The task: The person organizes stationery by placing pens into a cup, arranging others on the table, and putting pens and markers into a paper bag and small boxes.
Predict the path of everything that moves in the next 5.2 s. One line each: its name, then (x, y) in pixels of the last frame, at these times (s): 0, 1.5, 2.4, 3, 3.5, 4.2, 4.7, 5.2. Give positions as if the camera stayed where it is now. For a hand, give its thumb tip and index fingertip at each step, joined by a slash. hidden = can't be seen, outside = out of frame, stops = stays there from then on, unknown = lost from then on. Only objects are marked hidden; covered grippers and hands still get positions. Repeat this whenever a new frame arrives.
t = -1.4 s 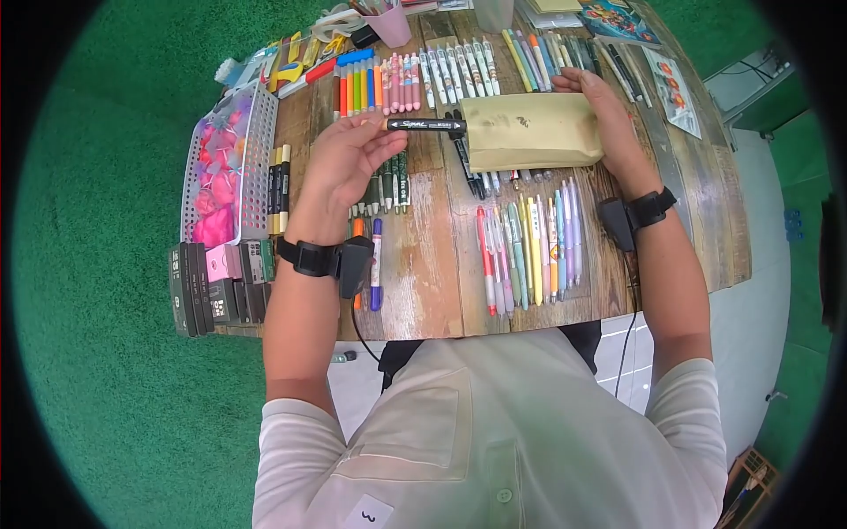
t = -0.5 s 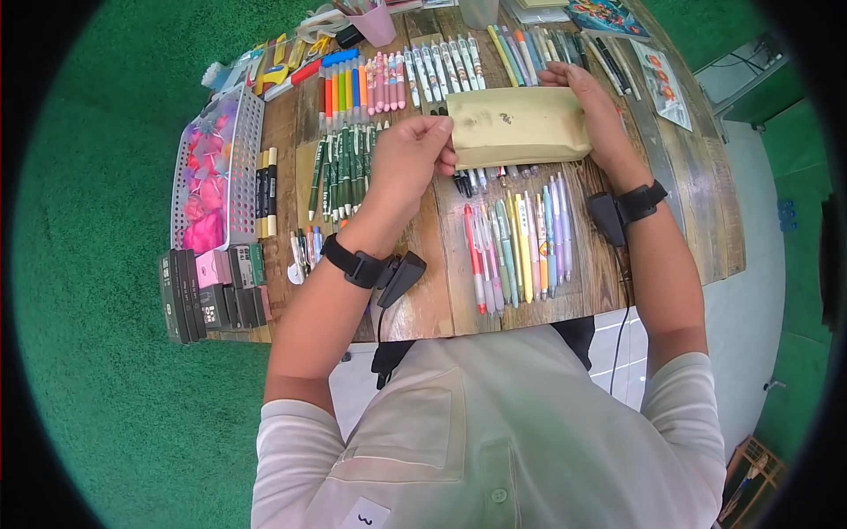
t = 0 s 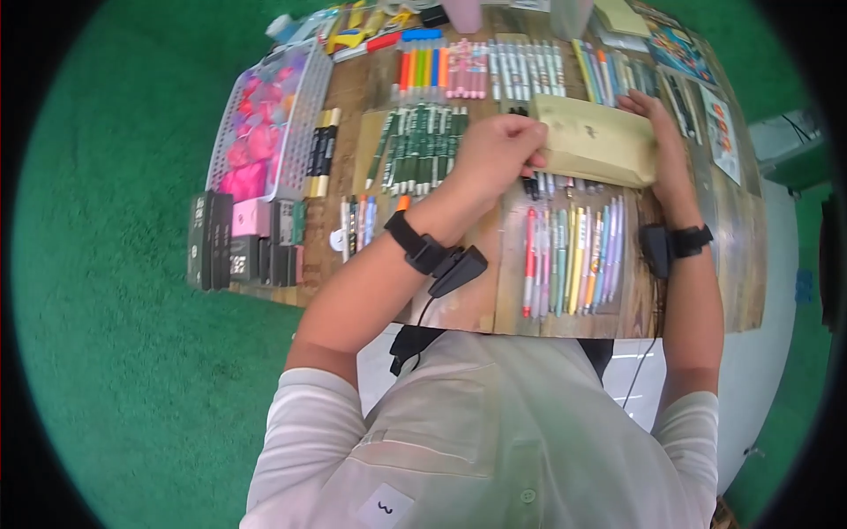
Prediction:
black marker with cream ends: (328, 152) (448, 85) (505, 95) (531, 93) hidden hidden hidden hidden
black marker with yellow ends: (320, 152) (320, 152) (320, 152) (320, 152) (320, 152) (320, 152) (320, 152) (326, 133)
left hand: (542, 129)/(545, 137) (407, 60)/(404, 58) (464, 79)/(478, 89) (529, 72)/(537, 91) (524, 89)/(535, 94) (513, 78)/(513, 79) (465, 71)/(460, 77) (341, 112)/(334, 110)

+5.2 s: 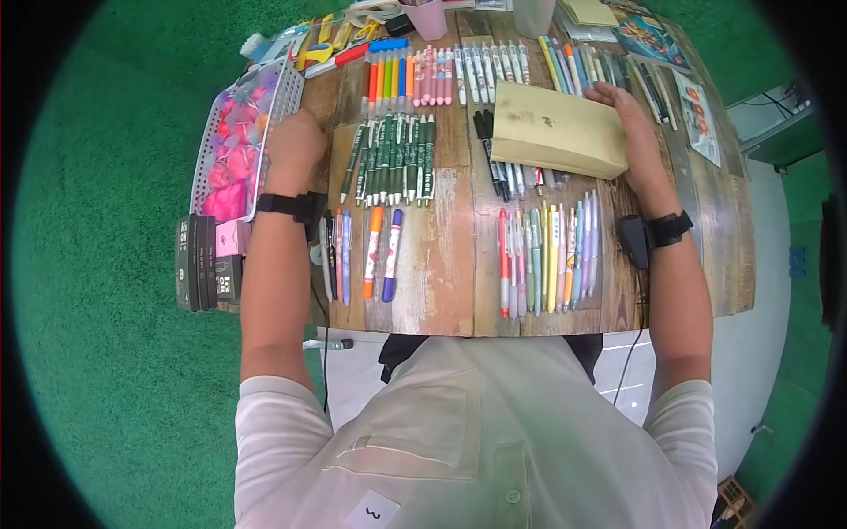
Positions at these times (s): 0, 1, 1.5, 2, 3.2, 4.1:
black marker with yellow ends: (300, 151) (309, 97) (426, 104) (448, 120) (498, 134) hidden
left hand: (313, 129)/(306, 127) (274, 78)/(276, 72) (382, 82)/(388, 85) (403, 97)/(413, 99) (491, 122)/(490, 120) (489, 105)/(487, 103)

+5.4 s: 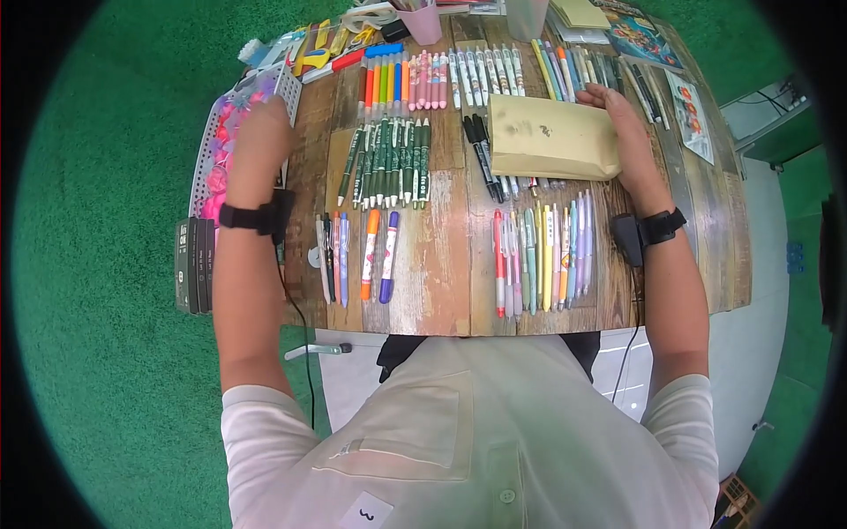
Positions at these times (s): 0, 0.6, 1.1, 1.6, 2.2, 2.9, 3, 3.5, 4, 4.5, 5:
black marker with tan ends: hidden (429, 113) (455, 129) (452, 142) (458, 143) (487, 124) (497, 120) (508, 125) hidden hidden hidden
left hand: (277, 118)/(276, 111) (381, 97)/(379, 90) (401, 116)/(406, 111) (395, 128)/(406, 126) (400, 135)/(411, 131) (455, 114)/(459, 112) (475, 115)/(478, 111) (477, 115)/(476, 112) (488, 122)/(486, 120) (538, 180)/(551, 191) (549, 164)/(555, 168)

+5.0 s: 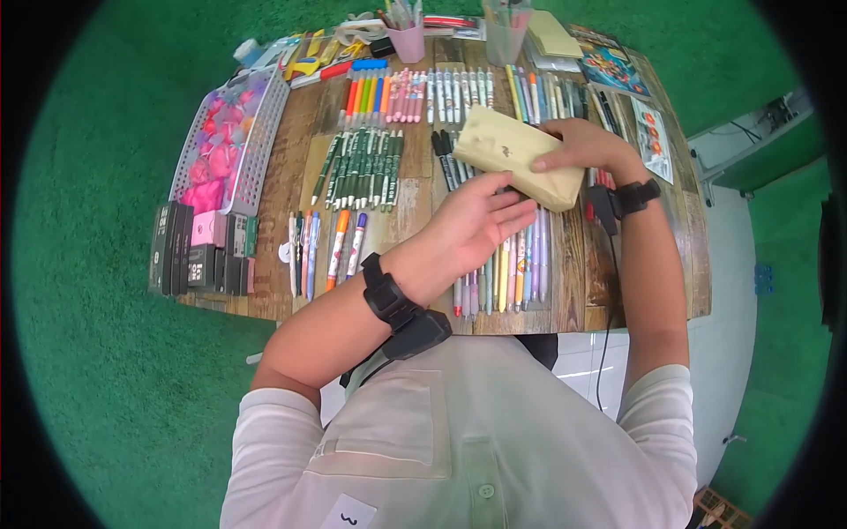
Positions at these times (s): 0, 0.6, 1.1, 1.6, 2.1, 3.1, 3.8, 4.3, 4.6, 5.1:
brown paper bag: (517, 156) (541, 129) (589, 122) (586, 134) (583, 128) (583, 146) (591, 185) stops
left hand: (507, 173)/(514, 180) (544, 165)/(513, 138) (586, 150)/(576, 89) (583, 167)/(576, 100) (583, 161)/(568, 97) (570, 172)/(572, 121) (573, 199)/(592, 154) (573, 199)/(595, 151) (568, 199)/(592, 152) (560, 198)/(589, 151)
right hand: (537, 169)/(539, 142) (566, 159)/(564, 126) (574, 156)/(581, 111) (576, 171)/(583, 115) (580, 169)/(593, 108) (605, 151)/(587, 120) (594, 208)/(570, 136) (614, 164)/(602, 133) (595, 131)/(591, 130) (551, 100)/(555, 101)

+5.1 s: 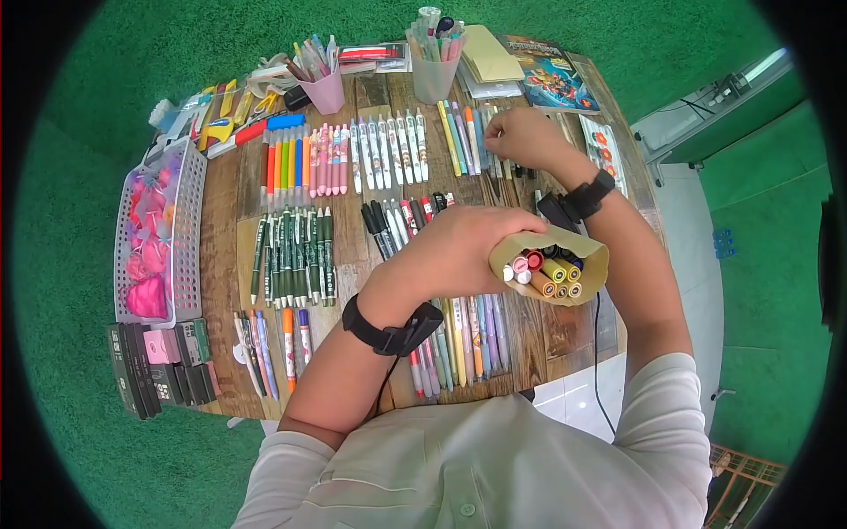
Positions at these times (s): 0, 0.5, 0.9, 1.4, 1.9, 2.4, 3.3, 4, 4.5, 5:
brown paper bag: (548, 263) (546, 257) (533, 210) (525, 204) (521, 204) (523, 207) (526, 208) (526, 207) (541, 227) (542, 219)
white pen with red cap: (552, 267) (552, 267) (552, 267) (552, 267) (552, 267) (567, 251) (589, 227) (507, 210) (528, 254) hidden
left hand: (511, 284)/(542, 229) (515, 281)/(539, 216) (511, 256)/(503, 187) (528, 242)/(510, 181) (520, 240)/(506, 186) (518, 243)/(505, 186) (518, 247)/(508, 192) (512, 251)/(505, 195) (516, 266)/(523, 201) (529, 250)/(521, 183)
right hand: (492, 142)/(497, 140) (519, 146)/(518, 138) (595, 206)/(576, 165) (629, 187)/(622, 157) (579, 202)/(579, 200) (540, 254)/(553, 254) (591, 249)/(591, 256) (584, 249)/(591, 246) (532, 267)/(544, 197) (538, 256)/(556, 186)

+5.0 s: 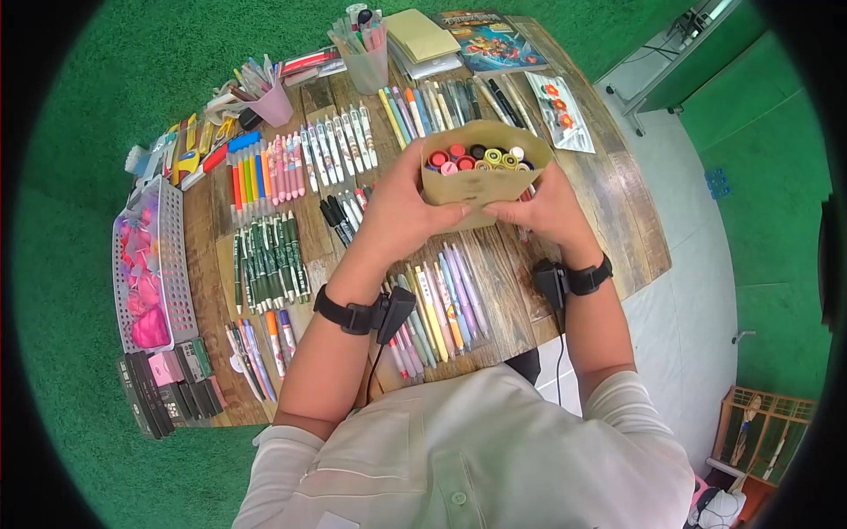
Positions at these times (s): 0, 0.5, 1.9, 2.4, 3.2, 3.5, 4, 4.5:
brown paper bag: (482, 176) (483, 167) (503, 207) (500, 202) (503, 206) (502, 205) (494, 195) (501, 207)
light blue pen: (423, 114) (423, 114) (423, 114) (423, 114) (423, 123) (424, 120) (517, 66) (499, 95)
left hand: (471, 209)/(453, 145) (483, 225)/(445, 124) (482, 244)/(482, 175) (478, 237)/(477, 175) (484, 239)/(480, 178) (483, 239)/(479, 178) (482, 237)/(473, 167) (483, 251)/(483, 179)
right hand: (486, 214)/(494, 141) (472, 239)/(486, 126) (429, 109)/(440, 110) (412, 107)/(430, 108) (421, 113)/(440, 116) (415, 109)/(442, 112) (546, 78)/(541, 85) (521, 106)/(532, 118)

